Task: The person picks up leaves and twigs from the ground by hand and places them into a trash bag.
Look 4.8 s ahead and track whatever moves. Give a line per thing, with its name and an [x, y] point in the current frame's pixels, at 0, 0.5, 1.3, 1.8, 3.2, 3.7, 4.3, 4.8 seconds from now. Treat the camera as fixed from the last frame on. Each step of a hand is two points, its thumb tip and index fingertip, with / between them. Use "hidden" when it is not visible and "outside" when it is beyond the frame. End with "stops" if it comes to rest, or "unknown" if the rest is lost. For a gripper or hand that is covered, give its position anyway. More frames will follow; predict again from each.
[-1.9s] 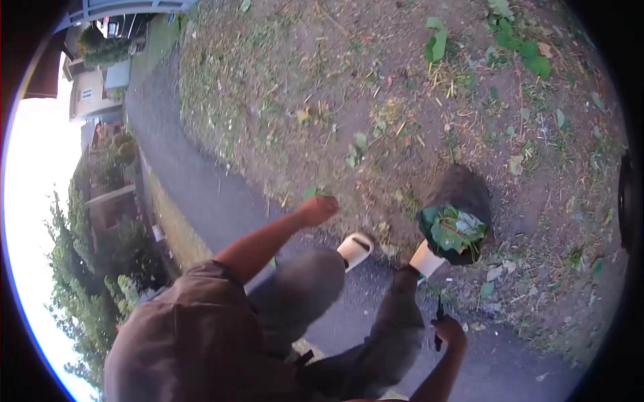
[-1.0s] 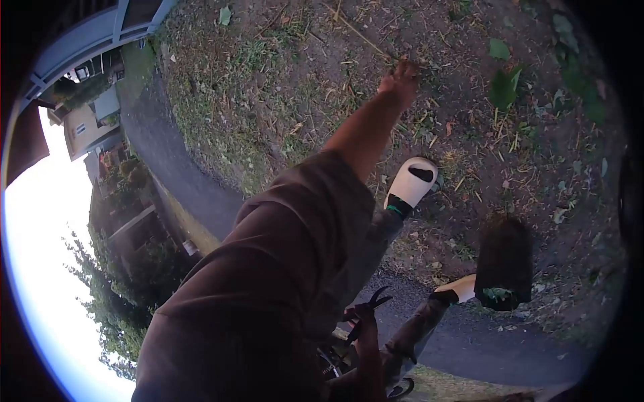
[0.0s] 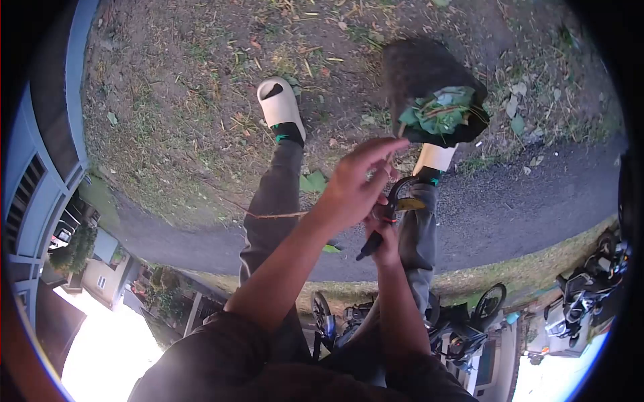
black-handled pruning shears: [386, 211] [393, 217] [452, 200] [432, 192] [416, 179] [416, 179] [454, 159] [425, 146]
long tan and reddish twig: [302, 213] [426, 199] [332, 186] [343, 190] [167, 245] [336, 221] [421, 84] [368, 110]
left hand: [388, 172]/[409, 147] [398, 149]/[408, 144] [386, 171]/[387, 172] [391, 181]/[388, 174] [329, 158]/[342, 144] [356, 182]/[365, 163] [415, 81]/[425, 76] [393, 125]/[404, 111]
right hand: [369, 217]/[369, 200] [388, 241]/[370, 207] [448, 209]/[435, 183] [419, 195]/[419, 188] [414, 174]/[402, 177] [417, 168]/[406, 172] [449, 163]/[437, 164] [418, 144]/[409, 150]

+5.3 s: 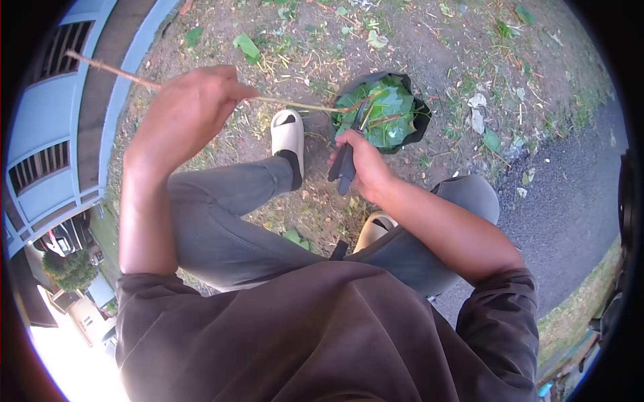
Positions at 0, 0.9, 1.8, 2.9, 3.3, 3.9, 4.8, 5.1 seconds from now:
black-handled pruning shears: [351, 141] [366, 147] [354, 135] [367, 137] [364, 137] [377, 138] [358, 139] [364, 136]
long tan and reddish twig: [206, 91] [285, 102] [254, 85] [289, 87] [322, 109] [327, 106] [341, 103] [344, 104]
left hand: [235, 98]/[247, 90] [280, 100]/[291, 97] [305, 90]/[311, 84] [265, 86]/[266, 84] [306, 107]/[308, 104] [304, 98]/[309, 95] [316, 97]/[324, 93] [320, 97]/[331, 95]
right hand: [339, 135]/[338, 144] [356, 142]/[358, 153] [345, 140]/[337, 148] [359, 135]/[358, 146] [356, 135]/[351, 145] [368, 133]/[368, 145] [351, 142]/[345, 149] [356, 138]/[350, 146]

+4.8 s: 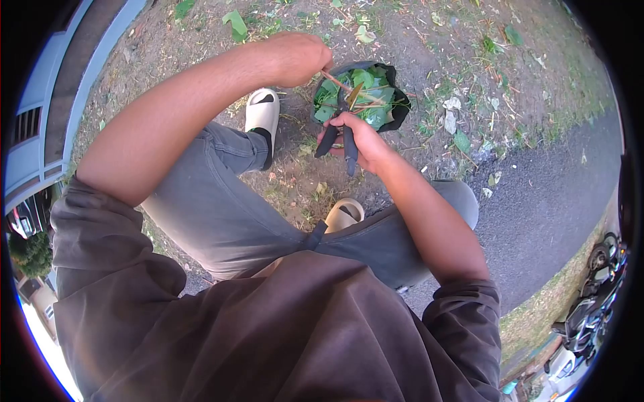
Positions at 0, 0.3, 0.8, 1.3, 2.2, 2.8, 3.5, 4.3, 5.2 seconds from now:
black-handled pruning shears: [342, 117] [349, 114] [353, 114] [354, 120] [346, 113] [355, 110] [354, 114] [352, 118] [355, 84]
long tan and reddish twig: [332, 78] [335, 80] [339, 90] [330, 89] [355, 66] [344, 83] [339, 78] [345, 90] hidden
left hand: [310, 69]/[317, 67] [314, 70]/[323, 71] [311, 84]/[325, 83] [297, 79]/[289, 79] [327, 58]/[321, 56] [331, 81]/[329, 82] [319, 78]/[311, 76] [334, 89]/[331, 90] [243, 10]/[244, 5]
right hand: [335, 118]/[328, 125] [341, 114]/[333, 122] [344, 109]/[336, 123] [346, 111]/[343, 126] [341, 111]/[335, 119] [348, 105]/[339, 117] [348, 108]/[344, 121] [344, 114]/[340, 127] [349, 77]/[337, 86]

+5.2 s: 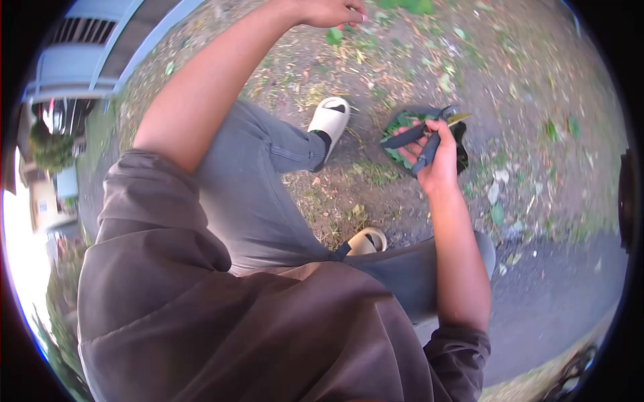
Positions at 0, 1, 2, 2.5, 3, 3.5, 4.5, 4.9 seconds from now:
black-handled pruning shears: [433, 129] [243, 120] [250, 152] [240, 148] [242, 145] [249, 147] [236, 154] [232, 149]
left hand: [360, 20]/[360, 15] [206, 159]/[208, 163] [151, 169]/[149, 169] [144, 139]/[147, 138] [142, 153]/[143, 147] [146, 139]/[149, 134] [174, 109]/[177, 107] [164, 109]/[168, 109]
right hand: [431, 120]/[417, 124] [235, 134]/[248, 126] [249, 161]/[256, 150] [237, 157]/[245, 148] [238, 153]/[245, 143] [243, 157]/[253, 146] [230, 164]/[240, 153] [225, 159]/[235, 148]

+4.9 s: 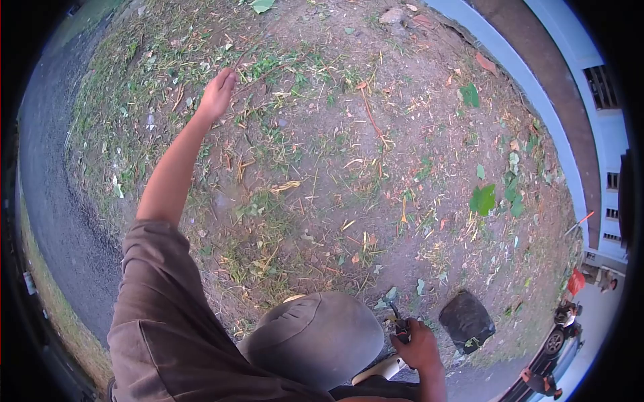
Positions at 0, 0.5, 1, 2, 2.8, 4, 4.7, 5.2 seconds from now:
black-handled pruning shears: [401, 326] [429, 356] [419, 363] [435, 387] [462, 379] [480, 380] [483, 370] [487, 364]
short curved brown twig: [374, 121] [374, 121] [327, 121] [426, 274] [525, 303] [505, 340] [499, 349] [497, 352]
long thin brown twig: [245, 54] [340, 72] [407, 141] [461, 274] [488, 356] [488, 356] hidden hidden
left hand: [233, 77]/[235, 81] [314, 86]/[312, 82] [375, 132]/[382, 128] [446, 275]/[436, 268] [527, 305]/[524, 297] [519, 328]/[519, 324] [514, 342]/[510, 342] [515, 347]/[509, 348]
right hand: [394, 338]/[407, 328] [418, 366]/[432, 356] [412, 372]/[423, 360] [431, 396]/[442, 386] [453, 390]/[457, 378] [481, 389]/[475, 378] [487, 371]/[475, 367] [491, 365]/[481, 361]

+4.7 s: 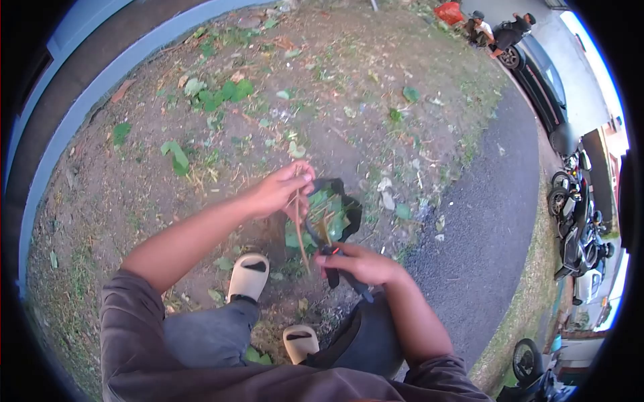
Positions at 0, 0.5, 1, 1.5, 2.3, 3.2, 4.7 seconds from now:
black-handled pruning shears: [331, 254] [323, 244] [326, 229] [322, 234] [320, 229] [323, 237] [320, 235]
short curved brown twig: [299, 216] [299, 224] [306, 208] [303, 177] [320, 199] [327, 213] [311, 212]
left hand: [310, 175]/[314, 180] [319, 176]/[329, 183] [305, 183]/[319, 185] [300, 185]/[306, 187] [305, 219]/[305, 218] [313, 228]/[310, 229] [302, 226]/[302, 231]
right hand: [320, 258]/[319, 264] [316, 245]/[310, 252] [321, 220]/[303, 232] [320, 228]/[303, 240] [307, 228]/[302, 239] [324, 222]/[308, 237] [314, 225]/[308, 234]

